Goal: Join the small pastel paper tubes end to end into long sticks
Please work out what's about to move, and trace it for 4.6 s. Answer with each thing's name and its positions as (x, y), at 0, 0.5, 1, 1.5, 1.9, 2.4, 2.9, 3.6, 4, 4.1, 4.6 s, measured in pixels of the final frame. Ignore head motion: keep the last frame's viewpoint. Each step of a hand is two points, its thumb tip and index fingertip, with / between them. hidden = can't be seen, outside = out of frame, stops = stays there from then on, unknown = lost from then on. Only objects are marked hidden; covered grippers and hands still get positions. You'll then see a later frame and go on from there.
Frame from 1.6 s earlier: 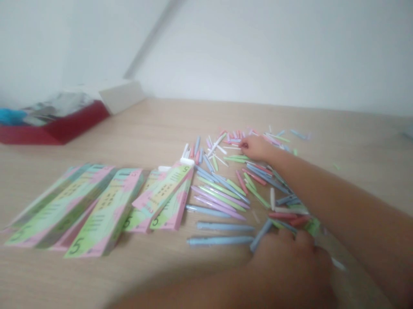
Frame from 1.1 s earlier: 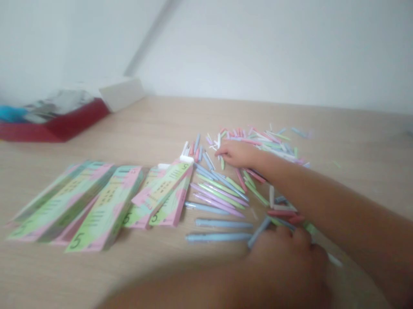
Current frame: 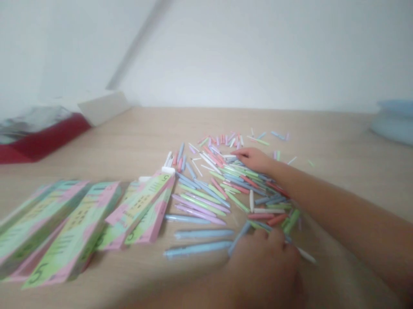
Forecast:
pile of pastel tubes: (244, 182) (241, 185) (232, 188) (234, 189) (234, 189) (234, 190) (227, 188) stops
left hand: (304, 277)/(286, 261) (302, 276)/(287, 261) (297, 276)/(286, 259) (292, 274)/(286, 260) (291, 273)/(286, 260) (285, 264)/(279, 252) (286, 261)/(280, 254) (288, 263)/(280, 256) stops
right hand: (238, 156)/(231, 155) (254, 166)/(247, 165) (248, 184)/(237, 182) (277, 185)/(266, 181) (308, 284)/(303, 230) (280, 241)/(268, 195) (259, 174)/(257, 177) (253, 175)/(248, 175) (247, 170)/(250, 171) (245, 177)/(252, 177) (250, 176)/(248, 176)

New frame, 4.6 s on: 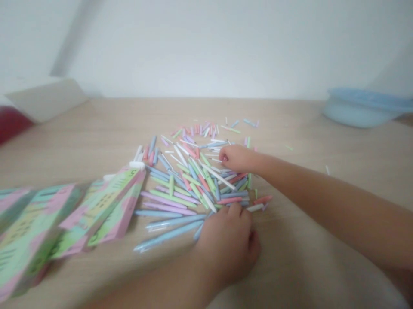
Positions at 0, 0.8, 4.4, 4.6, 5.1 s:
thin white stick: hidden hidden (370, 190) (346, 193) (286, 199)
right hand: (224, 162)/(223, 162) (224, 163)/(222, 162) (353, 168)/(358, 170) (335, 167)/(338, 168) (291, 155)/(288, 151)

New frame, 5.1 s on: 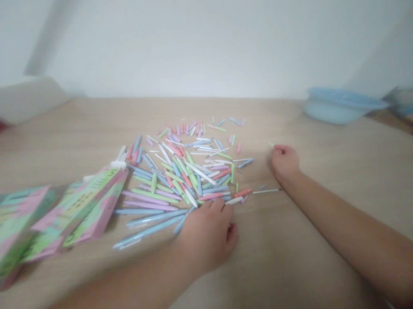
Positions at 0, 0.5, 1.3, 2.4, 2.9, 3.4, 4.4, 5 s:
white tube: (234, 201) (234, 201) (234, 201) (234, 201) (234, 201) (234, 201) (234, 201) (229, 192)
thin white stick: (266, 191) (252, 205) hidden hidden hidden hidden hidden hidden
left hand: (231, 224)/(228, 222) (232, 225)/(228, 221) (231, 224)/(228, 219) (220, 210)/(226, 194) (234, 242)/(249, 223) (225, 220)/(227, 201) (224, 216)/(225, 201) (236, 228)/(230, 224)

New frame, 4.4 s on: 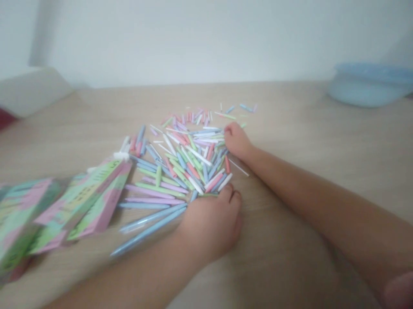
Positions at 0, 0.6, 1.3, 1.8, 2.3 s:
white tube: (225, 182) (240, 187) (253, 219) (253, 223) (258, 216)
short pink tube: hidden hidden (272, 209) (266, 214) (267, 202)
left hand: (234, 212)/(235, 196) (248, 226)/(242, 221) (249, 225)/(247, 221) (249, 224)/(250, 221) (245, 225)/(242, 232)
right hand: (225, 130)/(222, 131) (229, 137)/(223, 136) (261, 212)/(251, 206) (255, 218)/(243, 214) (268, 202)/(257, 200)

